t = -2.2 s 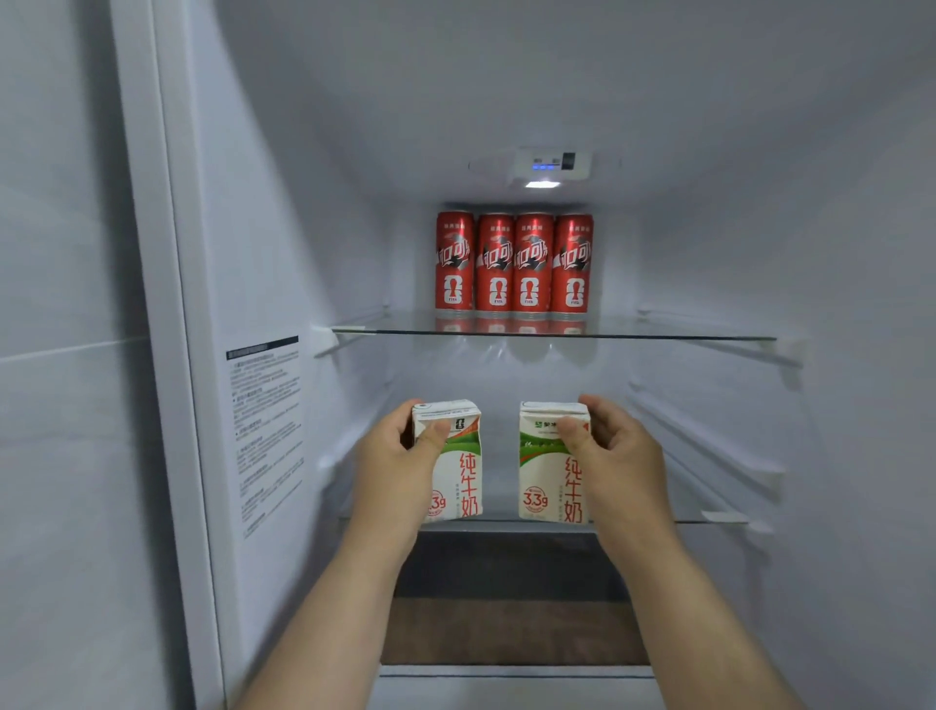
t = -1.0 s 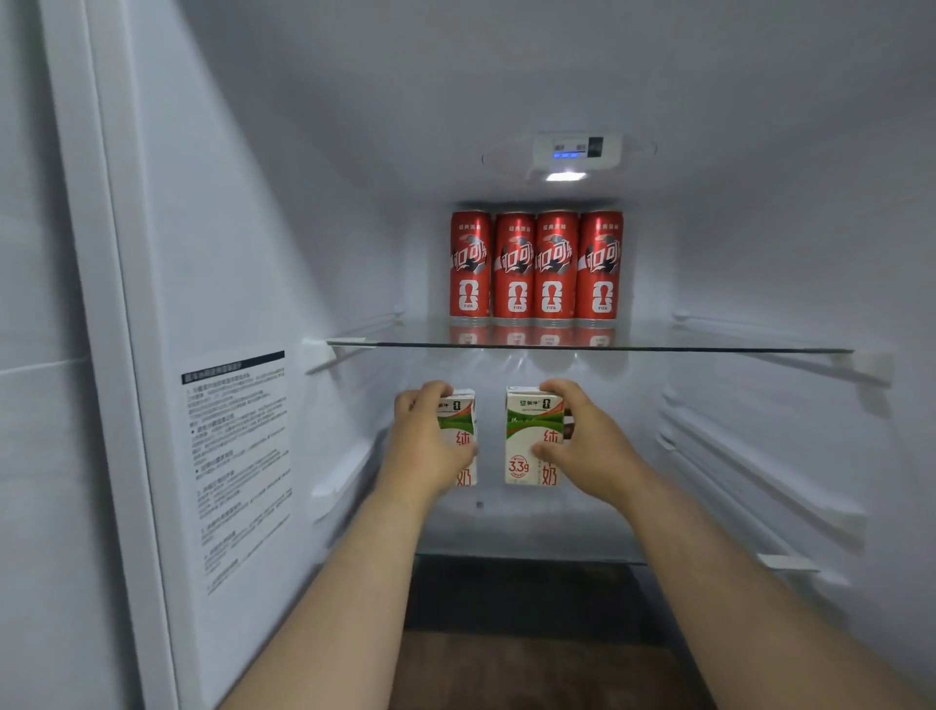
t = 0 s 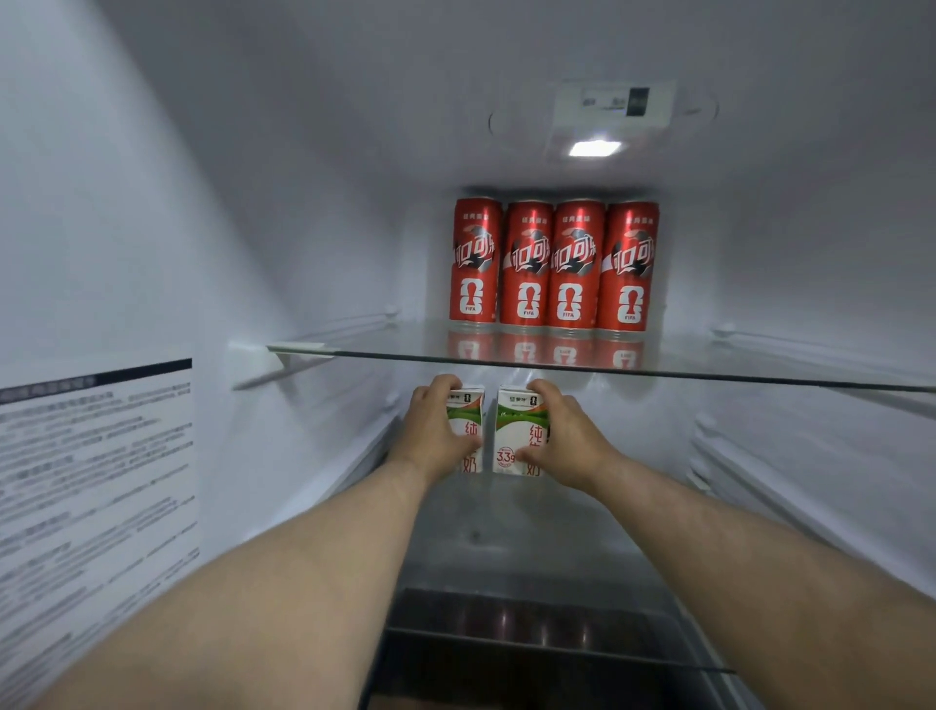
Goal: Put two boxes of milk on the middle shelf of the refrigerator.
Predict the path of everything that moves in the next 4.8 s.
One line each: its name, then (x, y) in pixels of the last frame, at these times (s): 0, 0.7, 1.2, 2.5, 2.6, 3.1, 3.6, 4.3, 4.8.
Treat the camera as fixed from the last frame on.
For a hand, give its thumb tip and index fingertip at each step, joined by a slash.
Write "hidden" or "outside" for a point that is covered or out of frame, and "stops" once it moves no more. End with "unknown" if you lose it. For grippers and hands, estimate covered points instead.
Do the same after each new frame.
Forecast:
left hand: (479, 436)/(460, 381) (475, 438)/(466, 384) (443, 423)/(453, 378) (470, 471)/(474, 463) (465, 484)/(467, 474) (480, 529)/(478, 520) (638, 682)/(626, 614) unknown
right hand: (517, 453)/(524, 385) (514, 447)/(523, 381) (504, 447)/(514, 381) (556, 482)/(554, 458) (552, 491)/(545, 479) (611, 551)/(601, 541) outside unknown

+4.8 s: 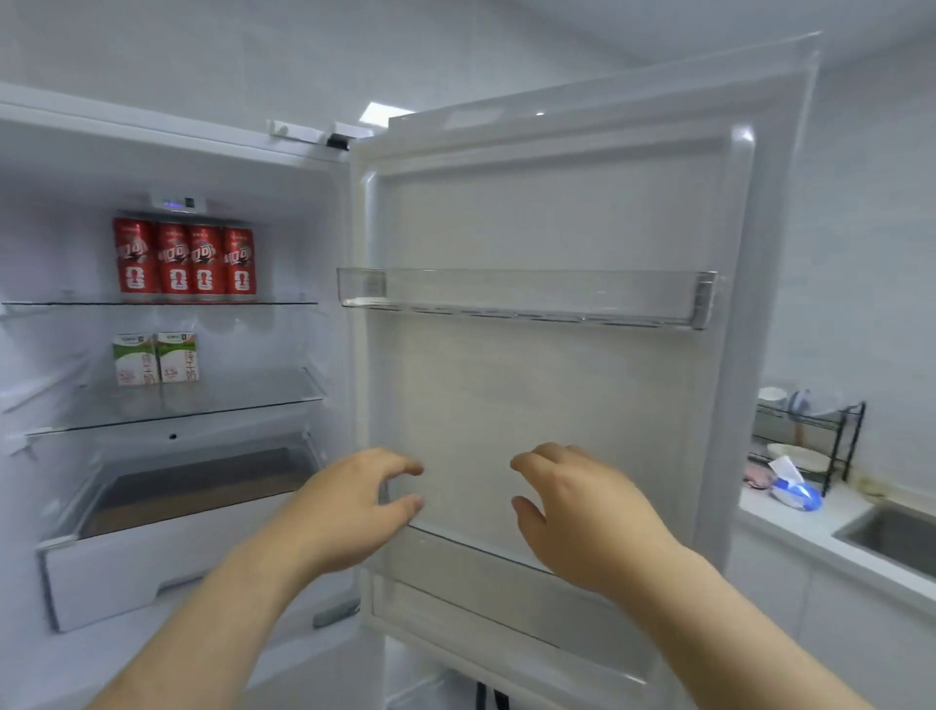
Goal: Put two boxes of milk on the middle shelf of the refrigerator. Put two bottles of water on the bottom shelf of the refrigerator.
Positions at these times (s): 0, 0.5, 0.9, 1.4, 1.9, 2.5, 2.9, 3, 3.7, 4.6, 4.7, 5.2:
left hand: (423, 486)/(427, 454) (725, 545)/(726, 502) outside outside unknown
right hand: (517, 489)/(520, 470) (926, 597)/(906, 534) outside unknown

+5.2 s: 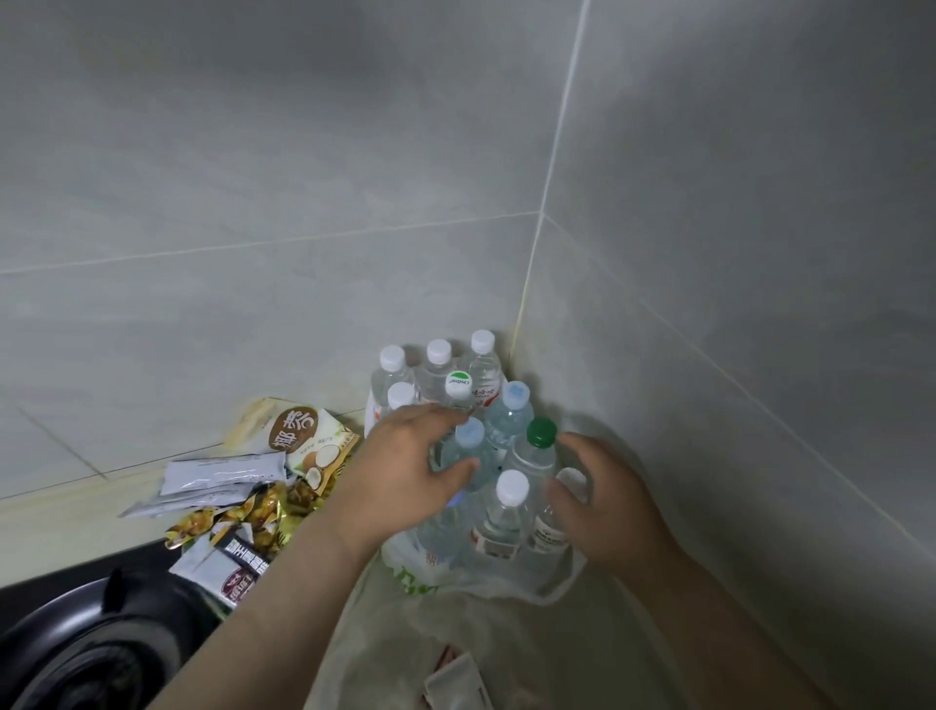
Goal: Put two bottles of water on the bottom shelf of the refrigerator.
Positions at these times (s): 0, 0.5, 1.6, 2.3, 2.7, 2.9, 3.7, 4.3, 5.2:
water bottle with white cap and red-white label: (390, 394) (390, 394) (390, 390) (317, 289) (283, 411) (298, 515) outside hidden hidden
water bottle with white cap and red-white label: (436, 386) (436, 386) (435, 369) (402, 273) (427, 441) (461, 568) hidden hidden hidden
left hand: (477, 458)/(467, 411) (400, 353)/(394, 330) (388, 353)/(402, 330) (264, 169)/(273, 156) (135, 213)/(147, 203) (105, 354)/(183, 330) unknown
right hand: (548, 480)/(546, 437) (472, 361)/(474, 327) (432, 331)/(433, 324) (376, 134)/(374, 79) (412, 210)/(456, 133) (484, 313)/(523, 248) unknown

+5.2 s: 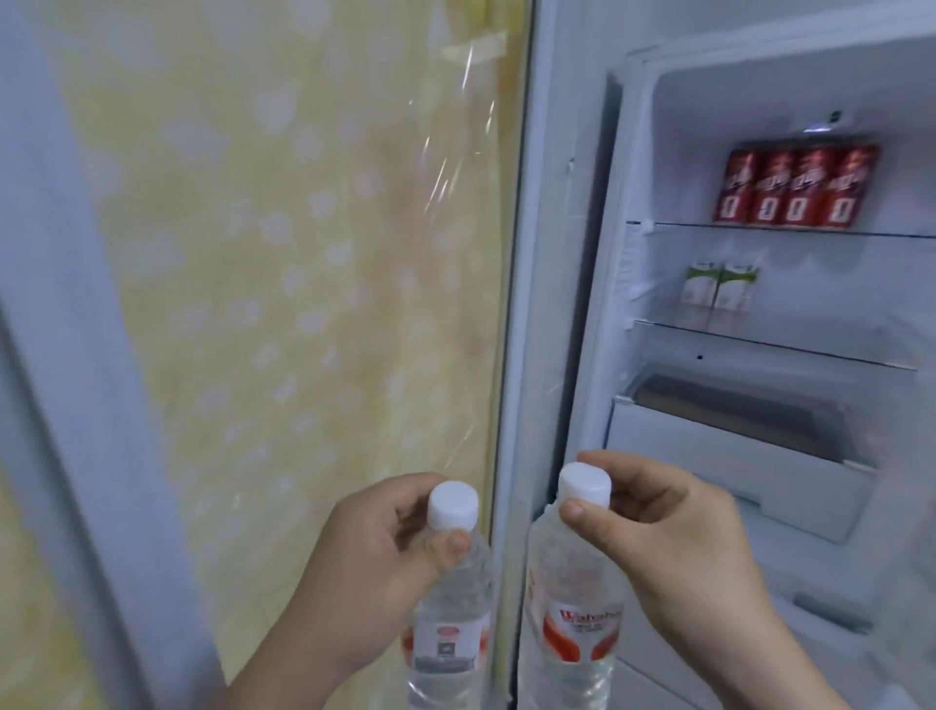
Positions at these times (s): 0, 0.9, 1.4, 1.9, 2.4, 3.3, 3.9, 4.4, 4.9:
water bottle with white cap and red-white label: (448, 637) (647, 469) (695, 423) (697, 350) (690, 346) (682, 364) (684, 373) stops
water bottle with white cap and red-white label: (573, 624) (728, 509) (761, 438) (773, 375) (757, 373) (748, 379) (734, 438) (732, 450) (724, 455)
left hand: (477, 537)/(475, 493) (681, 414)/(675, 410) (702, 376)/(707, 366) (700, 321)/(701, 307) (694, 329)/(699, 313) (675, 394)/(682, 376) (679, 407)/(689, 397) (686, 413)/(689, 394) (669, 412)/(675, 393)
right hand: (558, 516)/(574, 471) (730, 436)/(751, 406) (771, 379)/(785, 351) (806, 330)/(826, 308) (780, 338)/(802, 319) (766, 340)/(787, 319) (745, 388)/(761, 374) (739, 404)/(752, 392) (689, 371)/(684, 364)

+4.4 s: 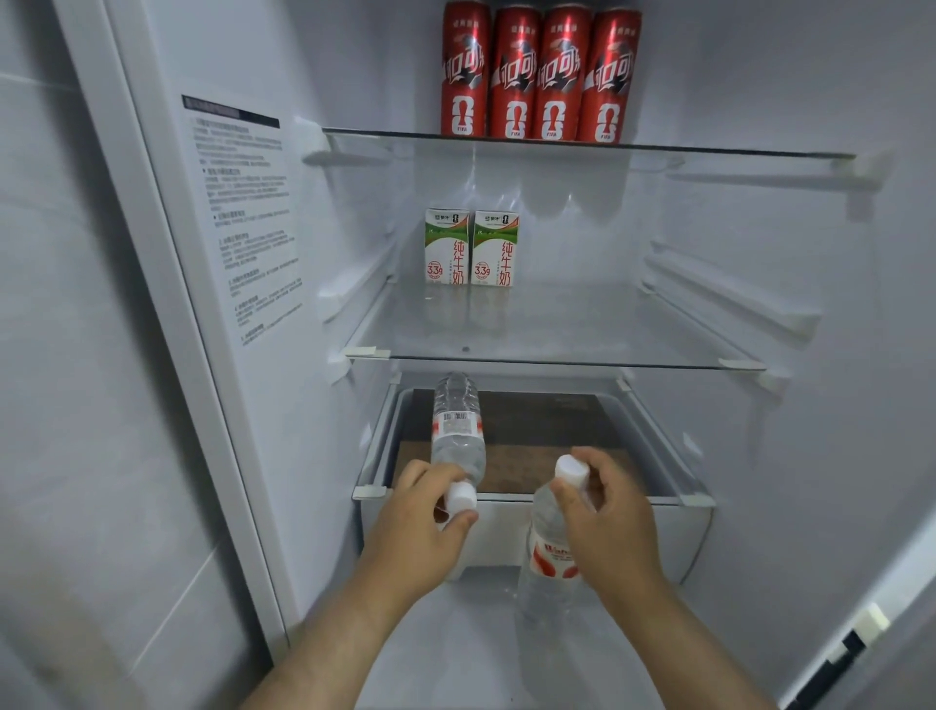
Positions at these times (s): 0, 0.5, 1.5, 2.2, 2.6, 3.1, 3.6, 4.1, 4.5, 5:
water bottle with white cap and red-white label: (458, 429) (448, 429) (401, 401) (397, 389) (397, 388) (402, 396) stops
water bottle with white cap and red-white label: (556, 547) (547, 560) (547, 560) (547, 560) (547, 560) (547, 560) (570, 548) (585, 512) (557, 474) (509, 458)
left hand: (478, 510)/(475, 476) (450, 511)/(453, 484) (394, 458)/(415, 472) (439, 510)/(415, 453) (420, 469)/(393, 416) (465, 515)/(456, 470) (597, 588)/(562, 518) (617, 566)/(564, 469) (566, 508)/(537, 434) (521, 500)/(501, 421)
right hand: (555, 477)/(567, 449) (465, 428)/(454, 410) (395, 405)/(399, 395) (396, 393)/(397, 385) (393, 389)/(393, 387) (499, 422)/(493, 395) (574, 497)/(581, 473) (647, 492)/(660, 456) (605, 493)/(628, 462) (558, 502)/(543, 455)

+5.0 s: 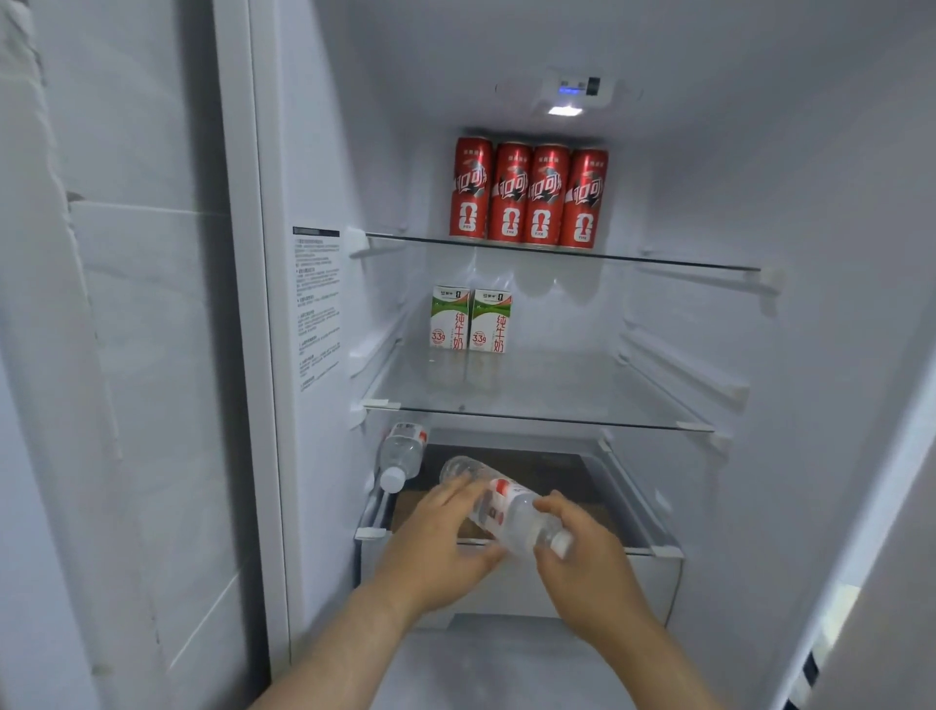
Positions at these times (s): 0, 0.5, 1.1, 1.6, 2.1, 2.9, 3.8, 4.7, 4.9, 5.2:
water bottle with white cap and red-white label: (499, 504) (461, 471) (445, 449) (443, 443) (443, 445) (446, 447) (446, 447) hidden hidden hidden
left hand: (508, 539)/(492, 469) (425, 479)/(400, 456) (415, 502)/(404, 461) (415, 497)/(397, 454) (410, 501)/(392, 457) (469, 519)/(458, 479) outside unknown
right hand: (540, 541)/(528, 499) (470, 521)/(474, 470) (432, 494)/(441, 438) (427, 482)/(435, 430) (439, 450)/(448, 427) (541, 553)/(540, 507) outside unknown

